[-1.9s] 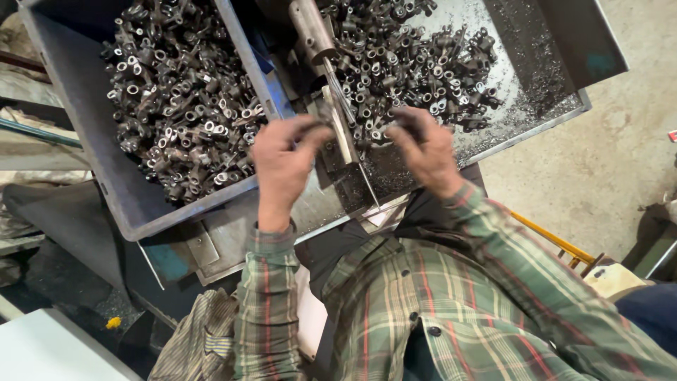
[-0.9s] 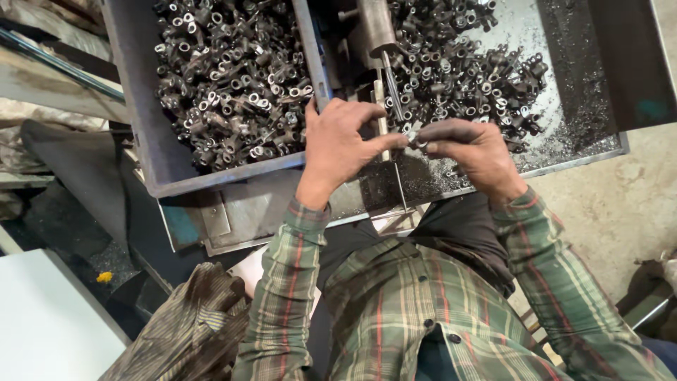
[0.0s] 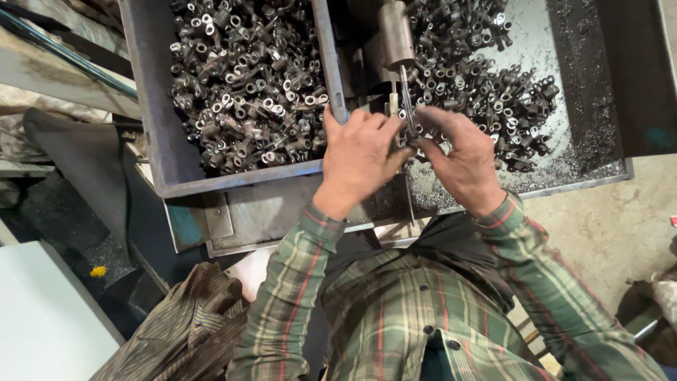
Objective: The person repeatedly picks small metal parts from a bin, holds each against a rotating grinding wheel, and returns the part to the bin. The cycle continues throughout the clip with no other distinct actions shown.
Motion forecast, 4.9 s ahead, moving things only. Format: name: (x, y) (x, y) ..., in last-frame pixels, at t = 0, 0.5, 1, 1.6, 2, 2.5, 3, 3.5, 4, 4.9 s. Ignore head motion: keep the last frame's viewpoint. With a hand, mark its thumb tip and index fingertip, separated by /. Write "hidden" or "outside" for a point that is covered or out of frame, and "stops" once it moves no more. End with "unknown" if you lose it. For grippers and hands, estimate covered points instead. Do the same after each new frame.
small metal rocker arm: (411, 139) (417, 139) (416, 128) (415, 121) (415, 121) (326, 104) hidden hidden hidden hidden
small metal rocker arm: hidden hidden hidden hidden hidden (448, 155) (418, 153) (415, 131) (413, 124) (408, 126)
left hand: (409, 151)/(398, 125) (404, 146)/(398, 133) (392, 129)/(395, 117) (397, 130)/(398, 121) (404, 137)/(398, 122) (351, 103)/(354, 93) (416, 172)/(391, 128) (410, 141)/(389, 124) (404, 134)/(397, 124) (401, 136)/(389, 132)
right hand: (420, 139)/(425, 112) (431, 145)/(430, 125) (426, 131)/(427, 116) (429, 123)/(432, 111) (425, 119)/(430, 110) (436, 165)/(446, 150) (437, 155)/(439, 148) (425, 127)/(428, 118) (425, 114)/(426, 117) (418, 115)/(421, 114)

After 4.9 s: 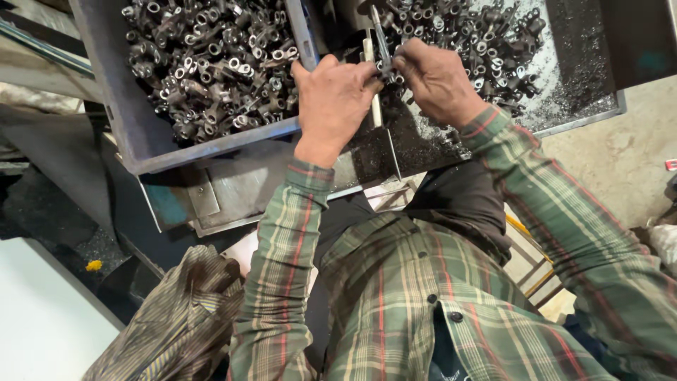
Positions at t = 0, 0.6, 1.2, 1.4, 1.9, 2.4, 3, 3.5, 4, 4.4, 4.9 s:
small metal rocker arm: hidden (434, 106) (398, 93) (397, 95) (396, 81) (393, 68) (388, 94) hidden hidden hidden hidden
small metal rocker arm: hidden hidden hidden hidden hidden hidden hidden (455, 124) (447, 119) (398, 94) (390, 86)
left hand: (381, 87)/(369, 83) (352, 64)/(346, 51) (391, 105)/(376, 90) (389, 108)/(379, 95) (382, 90)/(375, 84) (376, 79)/(374, 70) (382, 102)/(373, 97) (279, 49)/(288, 38) (373, 77)/(361, 60) (391, 109)/(373, 85) (377, 97)/(371, 78)
right hand: (398, 62)/(401, 61) (425, 118)/(433, 108) (419, 88)/(418, 77) (421, 90)/(418, 79) (418, 70)/(410, 68) (415, 46)/(397, 73) (446, 88)/(429, 116) (446, 151)/(443, 138) (441, 129)/(446, 118) (424, 83)/(417, 75) (406, 80)/(401, 66)

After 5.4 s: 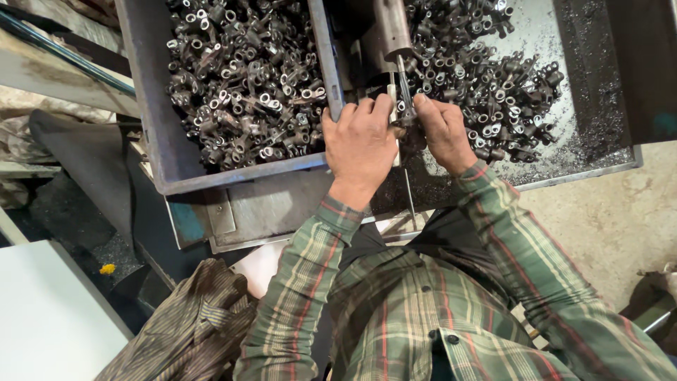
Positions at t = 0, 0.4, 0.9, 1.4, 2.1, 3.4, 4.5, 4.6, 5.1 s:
small metal rocker arm: hidden hidden hidden hidden (490, 170) (418, 129) (391, 120) (389, 115) (386, 110)
left hand: (394, 127)/(386, 110) (394, 120)/(393, 105) (394, 118)/(388, 109) (319, 94)/(328, 84) (403, 124)/(391, 106) (410, 133)/(400, 117) (376, 124)/(371, 112) (372, 126)/(373, 109) (374, 131)/(373, 108)
right hand: (421, 96)/(411, 123) (424, 86)/(401, 103) (417, 87)/(406, 111) (488, 181)/(486, 165) (482, 181)/(485, 168) (432, 137)/(430, 121) (399, 121)/(400, 106) (398, 120)/(399, 105) (393, 116)/(395, 103)

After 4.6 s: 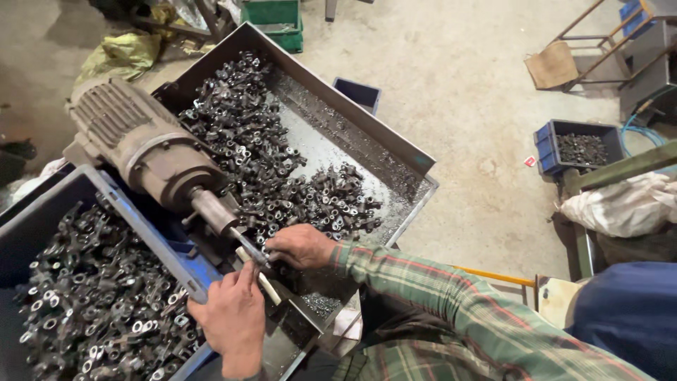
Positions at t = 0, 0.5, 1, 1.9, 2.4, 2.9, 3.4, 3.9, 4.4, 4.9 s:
small metal rocker arm: (261, 259) (257, 257) (189, 291) hidden hidden hidden hidden hidden hidden hidden
small metal rocker arm: hidden hidden hidden (389, 194) (285, 270) (281, 263) (274, 255) (268, 249) (285, 271) hidden
left hand: (253, 276)/(247, 263) (258, 278)/(247, 262) (186, 303)/(198, 296) (251, 281)/(241, 276) (291, 282)/(259, 274) (277, 276)/(256, 268) (263, 270)/(249, 264) (262, 267)/(256, 260) (281, 285)/(275, 283) (214, 281)/(209, 272)
right hand: (270, 258)/(265, 247) (266, 258)/(262, 247) (317, 276)/(315, 265) (384, 197)/(390, 192) (302, 260)/(297, 254) (293, 252)/(285, 244) (283, 243)/(280, 240) (275, 239)/(273, 236) (298, 261)/(294, 256) (302, 229)/(320, 216)

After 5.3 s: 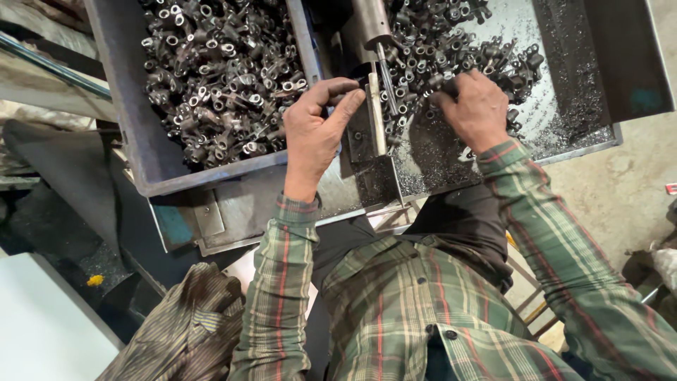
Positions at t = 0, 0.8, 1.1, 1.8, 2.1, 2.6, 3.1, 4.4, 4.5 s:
small metal rocker arm: (449, 90) (399, 121) (393, 119) (400, 119) (398, 117) (395, 101) (387, 107) hidden hidden
left hand: (359, 94)/(353, 84) (391, 132)/(373, 107) (389, 129)/(374, 105) (388, 124)/(373, 110) (387, 120)/(371, 106) (372, 105)/(374, 98) (373, 121)/(375, 102) (323, 84)/(323, 70) (345, 91)/(340, 75)
right hand: (435, 97)/(454, 96) (416, 119)/(418, 109) (406, 122)/(405, 102) (416, 124)/(413, 109) (414, 122)/(417, 105) (409, 104)/(411, 88) (400, 109)/(403, 91) (460, 105)/(478, 106) (468, 102)/(480, 101)

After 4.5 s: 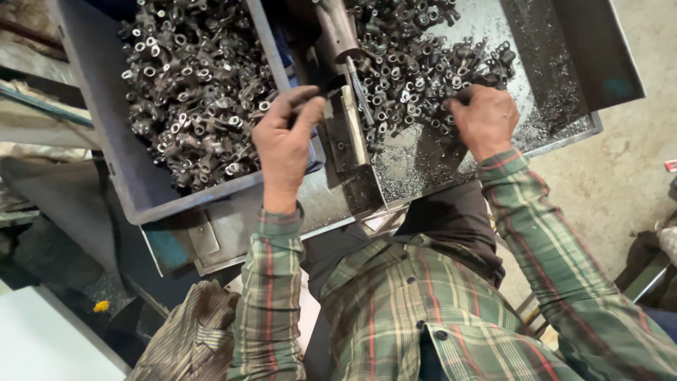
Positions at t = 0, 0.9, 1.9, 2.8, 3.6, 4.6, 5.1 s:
small metal rocker arm: (461, 97) (374, 131) (370, 109) (281, 101) hidden hidden hidden
small metal rocker arm: hidden hidden hidden hidden (384, 134) (370, 107) (374, 134)
left hand: (321, 105)/(315, 89) (372, 142)/(351, 117) (360, 119)/(352, 109) (279, 108)/(284, 101) (375, 143)/(361, 125) (351, 117)/(352, 114) (360, 141)/(356, 140)
right hand: (449, 101)/(461, 99) (389, 126)/(386, 116) (385, 103)/(380, 94) (442, 111)/(450, 86) (403, 125)/(394, 119) (379, 99)/(377, 92) (392, 116)/(385, 114)

